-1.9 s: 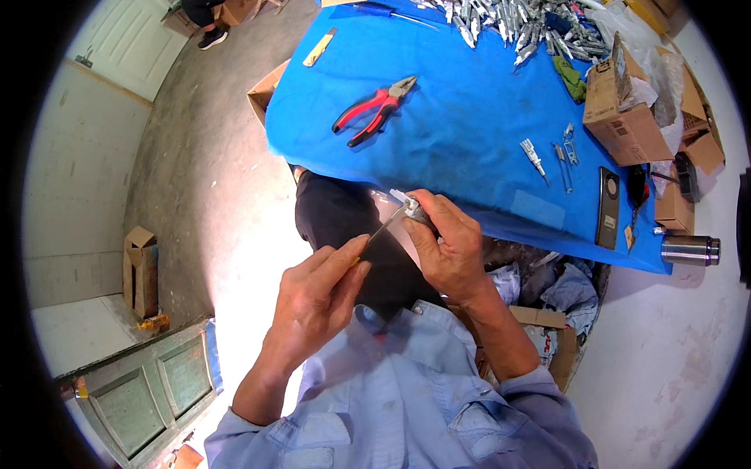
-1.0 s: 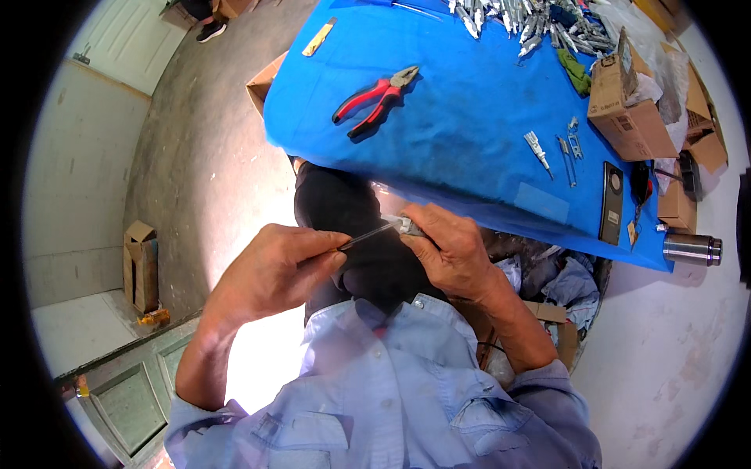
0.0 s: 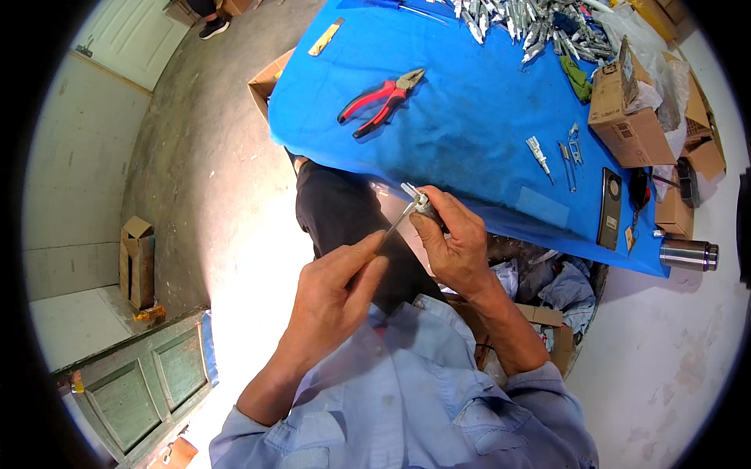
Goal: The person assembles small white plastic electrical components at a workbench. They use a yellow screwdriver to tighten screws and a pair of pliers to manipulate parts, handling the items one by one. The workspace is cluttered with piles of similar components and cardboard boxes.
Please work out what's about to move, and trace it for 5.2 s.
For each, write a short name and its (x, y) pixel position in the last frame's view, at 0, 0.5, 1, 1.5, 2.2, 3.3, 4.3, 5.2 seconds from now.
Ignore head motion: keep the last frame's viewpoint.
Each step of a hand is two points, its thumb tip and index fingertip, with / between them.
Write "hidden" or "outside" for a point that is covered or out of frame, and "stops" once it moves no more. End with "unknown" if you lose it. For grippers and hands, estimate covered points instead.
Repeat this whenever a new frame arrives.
yellow and black screwdriver: (381, 242) (385, 248) (386, 246) (366, 247) (353, 246) (334, 237) (375, 231) (360, 219)
gray and white pronged component: (424, 205) (421, 216) (422, 221) (421, 231) (413, 237) (421, 229) (414, 242) (409, 238)
left hand: (381, 266)/(381, 240) (384, 269)/(387, 245) (383, 265)/(389, 245) (361, 257)/(369, 249) (344, 259)/(340, 258) (349, 257)/(347, 239) (394, 242)/(391, 236) (378, 235)/(377, 229)
right hand: (415, 220)/(418, 191) (414, 228)/(417, 203) (418, 234)/(421, 217) (417, 244)/(417, 225) (411, 251)/(408, 228) (414, 248)/(405, 225) (410, 257)/(402, 232) (407, 253)/(400, 226)

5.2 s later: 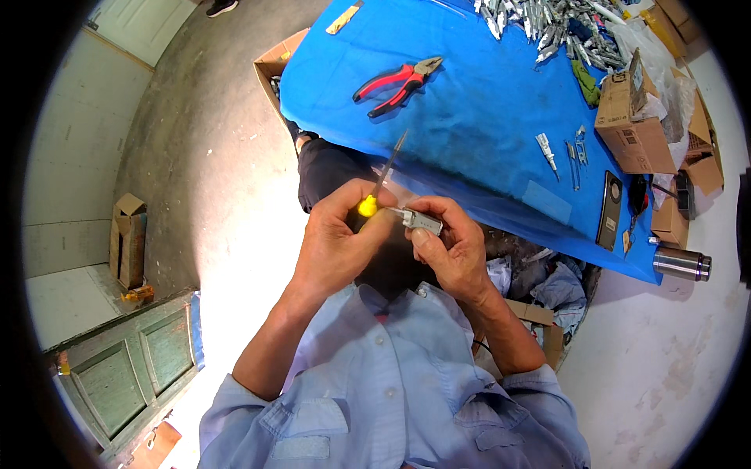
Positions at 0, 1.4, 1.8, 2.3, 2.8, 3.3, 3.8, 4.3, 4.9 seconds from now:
yellow and black screwdriver: (372, 198) (357, 198) (359, 201) (365, 207) (364, 211) (364, 212) (361, 211) (360, 210) (367, 209)
left hand: (390, 215)/(389, 209) (379, 211)/(380, 194) (380, 211)/(379, 208) (386, 216)/(383, 218) (384, 219)/(380, 220) stops

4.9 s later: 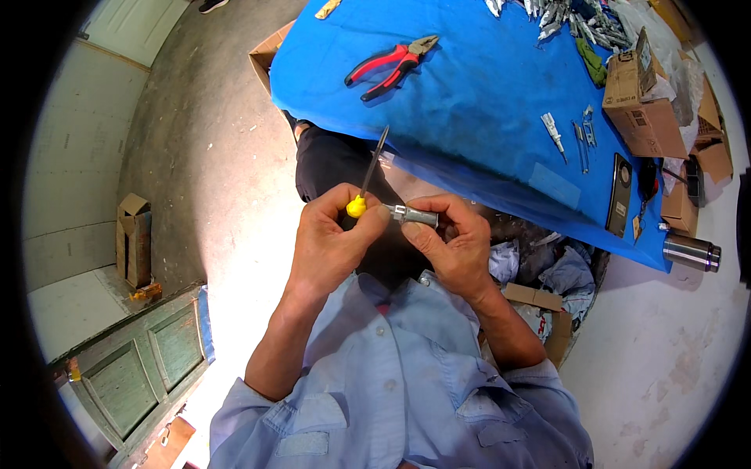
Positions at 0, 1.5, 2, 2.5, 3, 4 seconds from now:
yellow and black screwdriver: (360, 198) (333, 251) (333, 240) (354, 150) (336, 122) (351, 61)
gray and white pronged component: (413, 215) (425, 252) (440, 237) (442, 148) (418, 131) (452, 166)
left hand: (384, 208)/(376, 214) (381, 250)/(376, 248) (377, 225)/(379, 241) (392, 158)/(395, 168) (366, 133)/(363, 113) (379, 126)/(375, 114)
right hand: (407, 230)/(411, 205) (425, 274)/(404, 222) (445, 271)/(439, 215) (435, 177)/(439, 132) (422, 144)/(424, 114) (430, 168)/(452, 151)

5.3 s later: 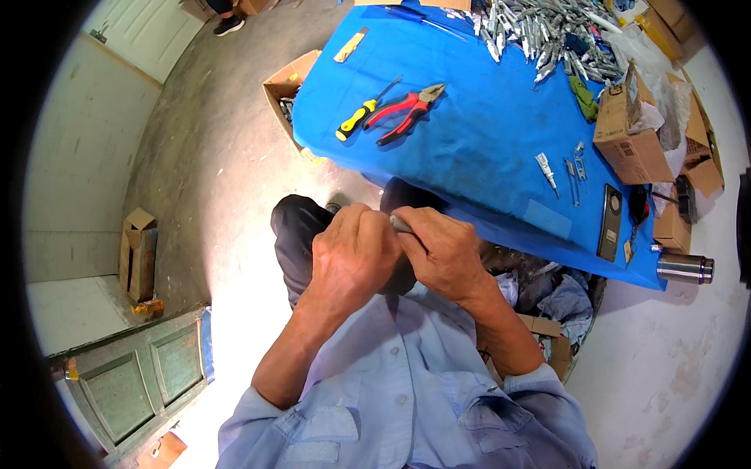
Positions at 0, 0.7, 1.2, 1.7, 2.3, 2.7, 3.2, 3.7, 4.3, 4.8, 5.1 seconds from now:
gray and white pronged component: (402, 224) (417, 233) (406, 229) (402, 237) (400, 239) (397, 241) (401, 246) (388, 239) (379, 251) (375, 257) (368, 264)
left hand: (379, 229)/(380, 226) (303, 205)/(301, 206) (379, 243)/(378, 227) (374, 237)/(375, 229) (372, 240)/(372, 232) (368, 240)/(368, 238) (266, 215)/(262, 216) (261, 240)/(265, 232) (361, 259)/(365, 258) (358, 267)/(353, 272) (348, 282)/(342, 286)
right hand: (402, 235)/(401, 213) (411, 246)/(412, 227) (397, 238)/(398, 218) (390, 244)/(393, 224) (387, 247)/(389, 226) (388, 250)/(386, 233) (393, 259)/(383, 241) (391, 251)/(378, 230) (382, 265)/(369, 243) (376, 270)/(364, 248) (376, 266)/(366, 246)

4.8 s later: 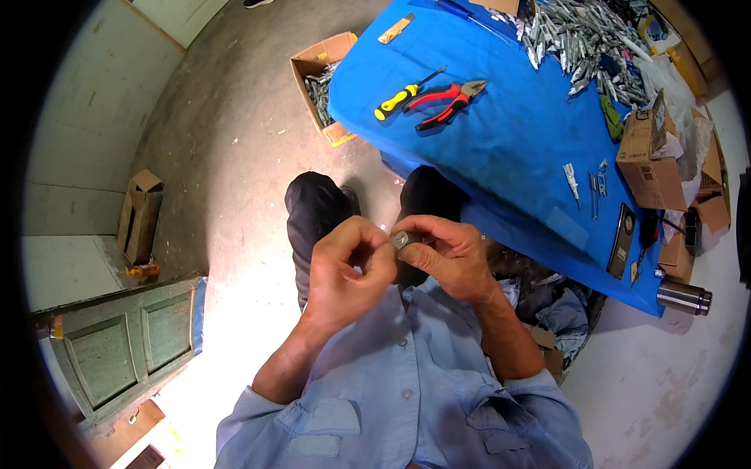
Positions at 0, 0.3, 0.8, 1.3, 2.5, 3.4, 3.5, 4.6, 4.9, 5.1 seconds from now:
gray and white pronged component: (405, 240) (397, 247) (458, 203) (508, 172) (485, 100) (496, 100) (496, 105) (497, 87) (507, 88) (510, 89)
left hand: (386, 248)/(380, 253) (376, 263)/(370, 266) (247, 231)/(248, 230) (257, 278)/(259, 283) (308, 196)/(307, 188) (338, 144)/(326, 133) (342, 142)/(330, 130) (437, 125)/(434, 115) stops
right hand: (403, 254)/(393, 230) (403, 250)/(395, 228) (455, 198)/(448, 184) (510, 166)/(508, 147) (476, 101)/(479, 92) (490, 96)/(492, 97) (491, 97)/(493, 98) (509, 91)/(496, 83) (519, 90)/(500, 84) (523, 89)/(502, 86)

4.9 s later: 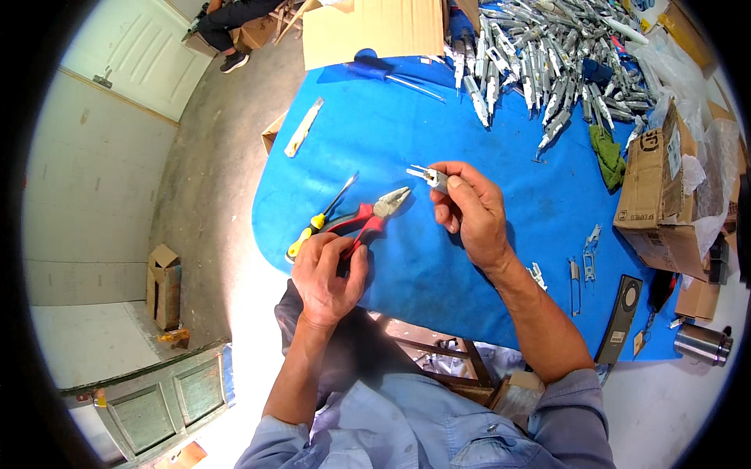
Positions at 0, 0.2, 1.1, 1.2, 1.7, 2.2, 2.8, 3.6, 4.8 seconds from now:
yellow and black screwdriver: (319, 219) (319, 219) (319, 219) (319, 219) (319, 219) (321, 217) (307, 277) (335, 269) (361, 270)
gray and white pronged component: (435, 179) (439, 181) (440, 183) (439, 184) (442, 178) (426, 183) (411, 195) (398, 208) (398, 219)
left hand: (358, 248)/(350, 242) (357, 249)/(349, 243) (357, 248)/(349, 243) (357, 248)/(348, 243) (357, 252)/(344, 237) (302, 244)/(297, 232) (290, 311)/(287, 283) (316, 307)/(314, 280) (358, 295)/(360, 268)
right hand: (451, 180)/(428, 175) (457, 177)/(430, 177) (457, 175)/(431, 185) (457, 176)/(430, 187) (457, 169)/(432, 176) (420, 193)/(417, 181) (410, 205)/(403, 192) (398, 221)/(390, 203) (393, 233)/(393, 215)

